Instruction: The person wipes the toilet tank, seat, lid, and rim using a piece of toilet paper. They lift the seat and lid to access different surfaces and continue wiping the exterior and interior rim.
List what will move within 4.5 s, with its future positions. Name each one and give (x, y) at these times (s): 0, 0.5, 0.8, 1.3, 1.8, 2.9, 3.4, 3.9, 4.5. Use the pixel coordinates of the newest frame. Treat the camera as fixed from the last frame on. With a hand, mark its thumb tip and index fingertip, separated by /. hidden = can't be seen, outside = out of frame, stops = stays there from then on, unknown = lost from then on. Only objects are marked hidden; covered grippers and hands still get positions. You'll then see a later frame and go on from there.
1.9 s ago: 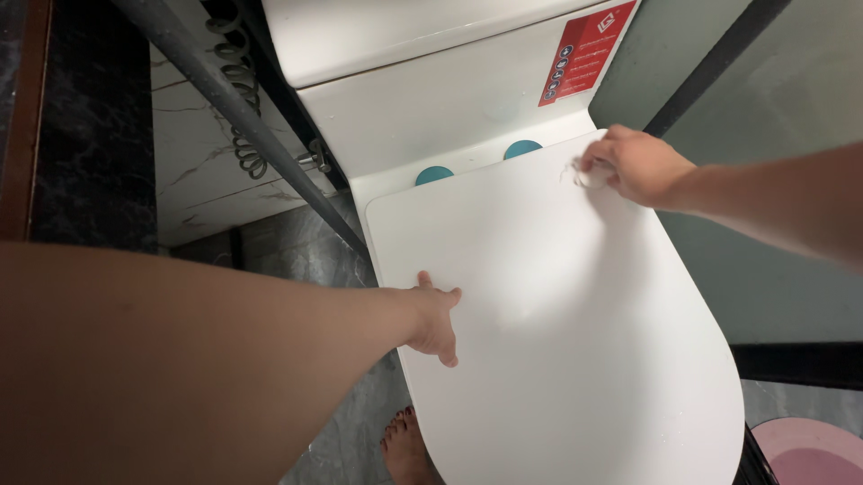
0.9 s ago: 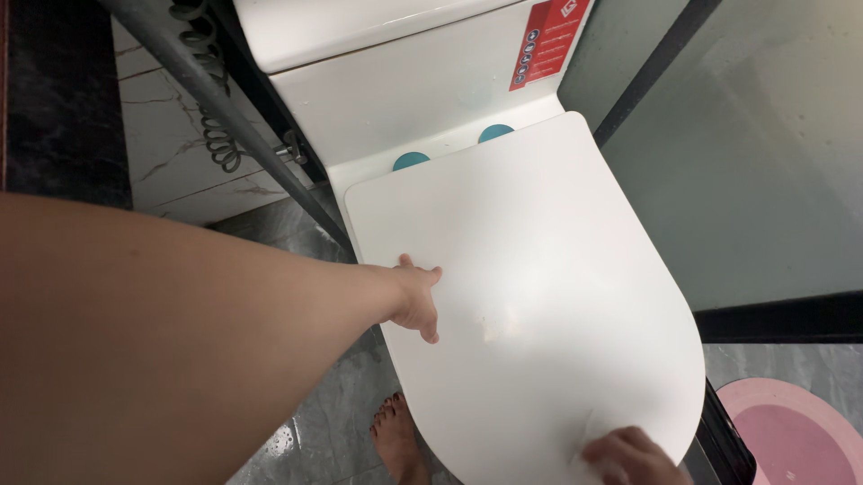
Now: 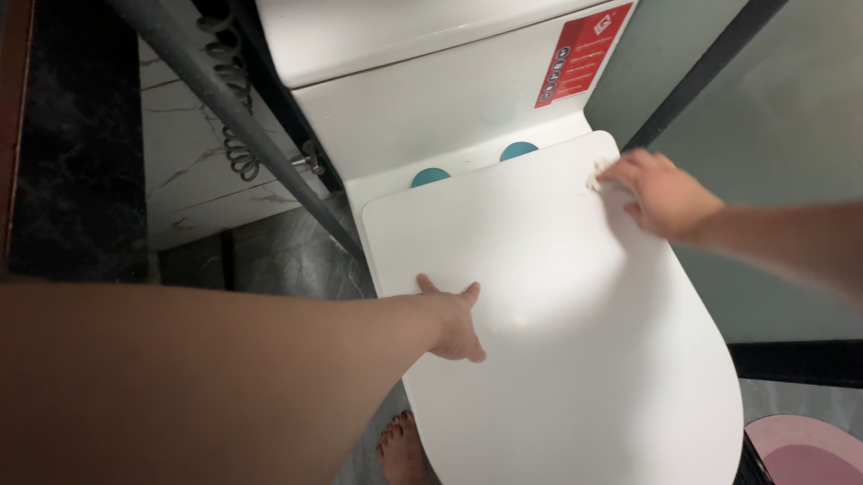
crumpled white toilet paper: (601, 176) (663, 335) (621, 309) (595, 143) (482, 146) (579, 148) (457, 185) (399, 290) (542, 421)
left hand: (477, 358)/(468, 287) (480, 359)/(472, 283) (477, 365)/(471, 285) (462, 355)/(457, 280) (465, 357)/(461, 279) (463, 359)/(455, 273) (410, 316)/(415, 272) (383, 330)/(380, 284) (404, 380)/(416, 312)
right hand: (630, 212)/(602, 179) (682, 367)/(673, 345) (638, 327)/(642, 316) (594, 162)/(603, 146) (496, 157)/(489, 153) (592, 155)/(583, 151) (474, 227)/(461, 194) (437, 329)/(402, 298) (614, 424)/(543, 427)

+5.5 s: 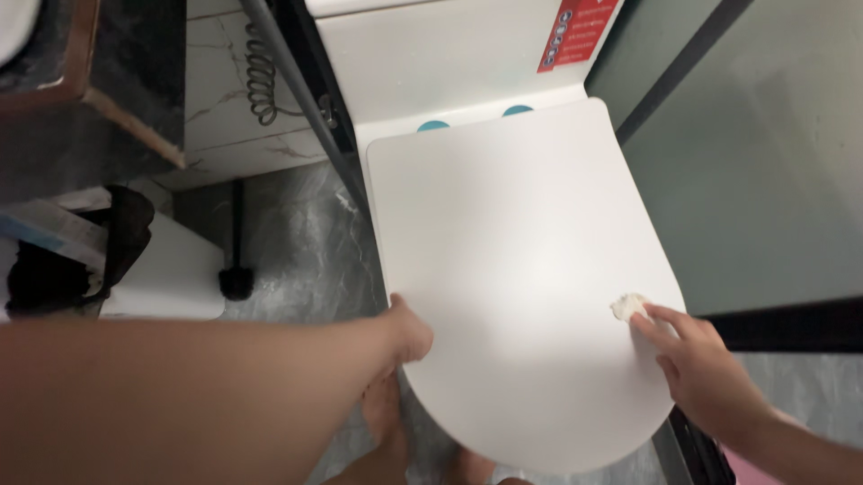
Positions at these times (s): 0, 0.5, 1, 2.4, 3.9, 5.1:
crumpled white toilet paper: (628, 307) (575, 384) (484, 375) hidden (665, 168) hidden
white toilet lid: (519, 280) (519, 280) (519, 280) (524, 295) outside outside
left hand: (422, 343)/(391, 312) (429, 354)/(416, 351) (447, 342)/(434, 329) (403, 326)/(394, 322) outside outside
right hand: (656, 359)/(630, 314) (575, 434)/(573, 393) (495, 460)/(488, 383) (670, 340)/(672, 357) (718, 150)/(682, 162) outside

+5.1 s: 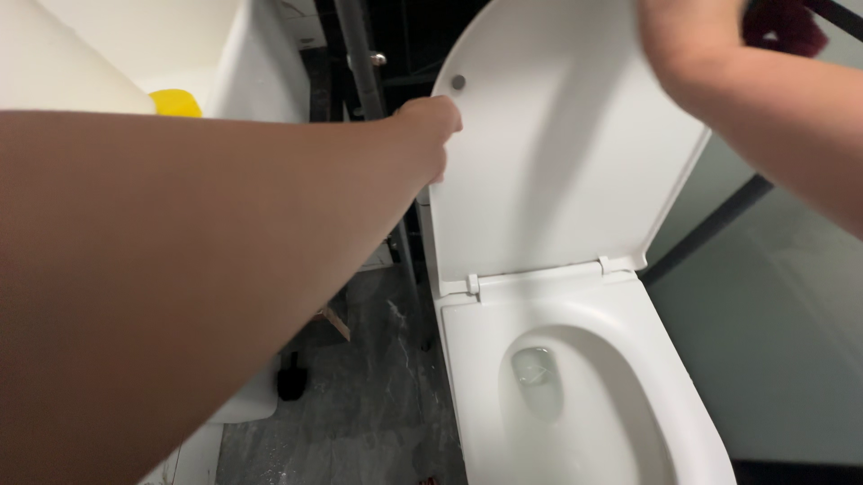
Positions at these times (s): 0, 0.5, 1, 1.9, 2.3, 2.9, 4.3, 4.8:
crumpled white toilet paper: hidden hidden (705, 69) (684, 190) (612, 155) (554, 158) (415, 235) (496, 170)
white toilet lid: (566, 135) (553, 131) (557, 142) (632, 178) (591, 193) (589, 196) (568, 207) (582, 213)
left hand: (451, 128)/(431, 121) (472, 75)/(455, 46) (509, 76)/outside (611, 118)/(629, 101) (602, 95)/(626, 87) (553, 194)/(576, 121) (404, 246)/(415, 231) (477, 180)/(494, 163)
right hand: (638, 2)/(632, 30) outside/(580, 8) (707, 73)/(702, 53) (681, 192)/(690, 185) (604, 166)/(614, 156) (570, 162)/(568, 160) (654, 180)/(606, 129) (648, 174)/(611, 125)

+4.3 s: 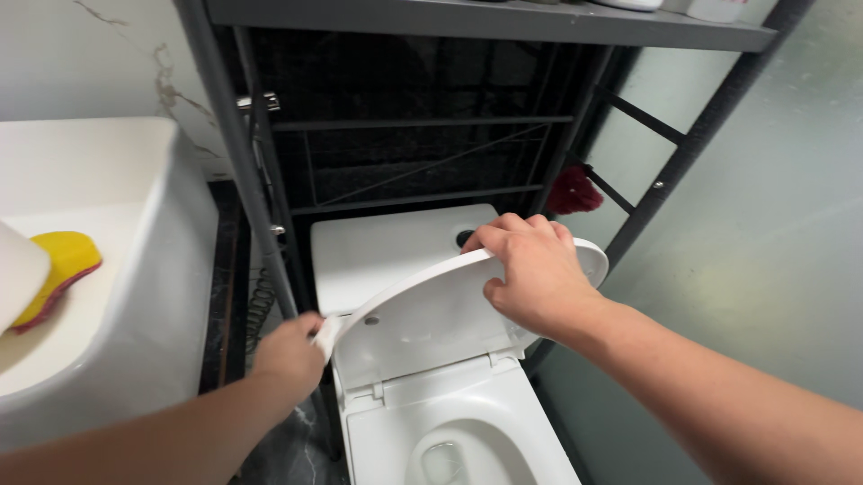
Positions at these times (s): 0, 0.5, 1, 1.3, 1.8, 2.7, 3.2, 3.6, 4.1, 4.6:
crumpled white toilet paper: (328, 333) (387, 285) (506, 249) (463, 261) (399, 285) (356, 298) (395, 277) (472, 244) (529, 230) (588, 245)
white toilet lid: (445, 313) (457, 316) (480, 319) (472, 314) (462, 310) (455, 311) (451, 313) (461, 311) (478, 310) (487, 314)
left hand: (317, 345)/(329, 328) (371, 295)/(386, 278) (489, 254)/(498, 244) (450, 277)/(453, 253) (393, 302)/(392, 273) (353, 315)/(347, 301) (389, 294)/(390, 278) (454, 259)/(459, 244) (505, 243)/(515, 229) (564, 235)/(583, 226)
right hand: (502, 291)/(469, 251) (499, 285)/(472, 248) (490, 274)/(490, 190) (494, 291)/(461, 231) (492, 297)/(461, 246) (485, 291)/(458, 249) (485, 292)/(461, 250) (503, 262)/(483, 191) (608, 211)/(597, 184) (581, 227)/(563, 231)

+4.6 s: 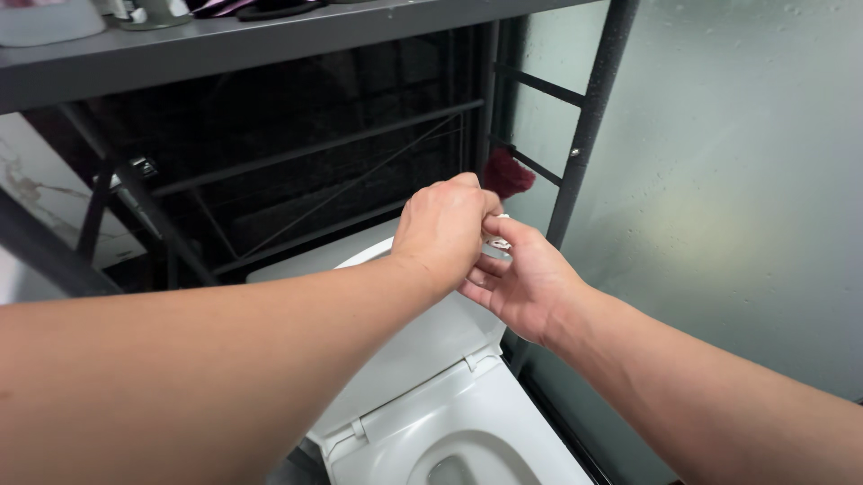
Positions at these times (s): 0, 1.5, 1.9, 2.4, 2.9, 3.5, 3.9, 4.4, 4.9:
crumpled white toilet paper: (498, 236) (498, 254) (498, 292) (495, 330) (454, 307) (451, 333) (499, 253) (474, 244) (306, 285)
white toilet lid: (418, 330) (389, 311) (384, 300) (393, 311) (398, 314) (390, 325) (388, 322) (381, 319) (381, 308)
left hand: (473, 232)/(490, 218) (457, 218)/(477, 211) (448, 214)/(467, 209) (435, 221)/(471, 213) (441, 220)/(483, 209) (445, 222)/(484, 211) (454, 223)/(480, 209) (413, 212)/(434, 197) (347, 233)/(390, 199)
right hand: (483, 222)/(474, 227) (500, 258)/(500, 259) (500, 292)/(500, 294) (494, 332)/(493, 331) (450, 311)/(462, 311) (454, 332)/(456, 332) (499, 257)/(506, 250) (460, 249)/(472, 242) (322, 266)/(332, 254)

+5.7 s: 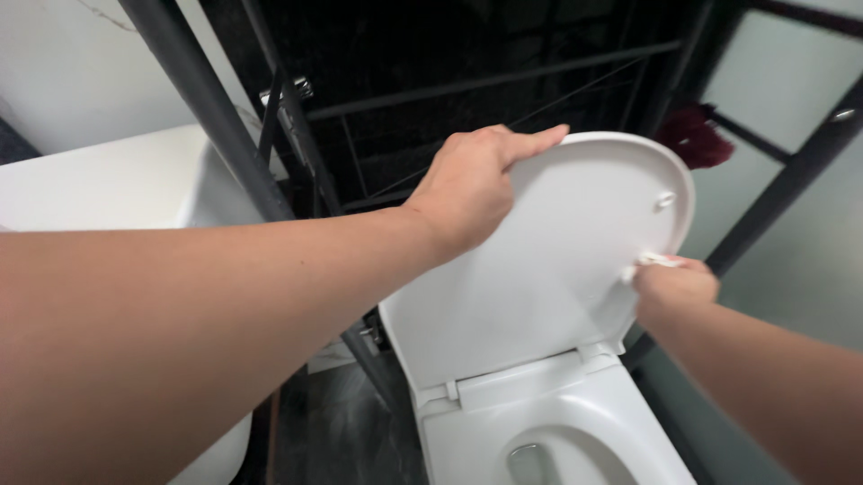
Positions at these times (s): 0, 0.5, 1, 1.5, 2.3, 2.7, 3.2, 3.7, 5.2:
crumpled white toilet paper: (647, 264) (527, 322) (535, 322) (643, 261) (567, 210) (652, 145) (450, 181) (400, 206) (420, 308)
white toilet lid: (533, 263) (528, 252) (534, 252) (535, 261) (494, 304) (502, 319) (481, 304) (463, 294) (488, 290)
left hand: (500, 180)/(569, 132) (478, 212)/(552, 129) (476, 216)/(554, 132) (480, 218)/(561, 136) (481, 250)/(569, 175) (471, 263)/(578, 180) (429, 246)/(443, 213) (419, 222)/(428, 186) (411, 320)/(404, 309)
right hand: (637, 275)/(660, 265) (516, 320)/(530, 317) (524, 323)/(535, 321) (637, 268)/(660, 259) (552, 222)/(570, 204) (642, 163)/(647, 147) (475, 196)/(465, 178) (402, 210)/(421, 195) (473, 258)/(434, 167)

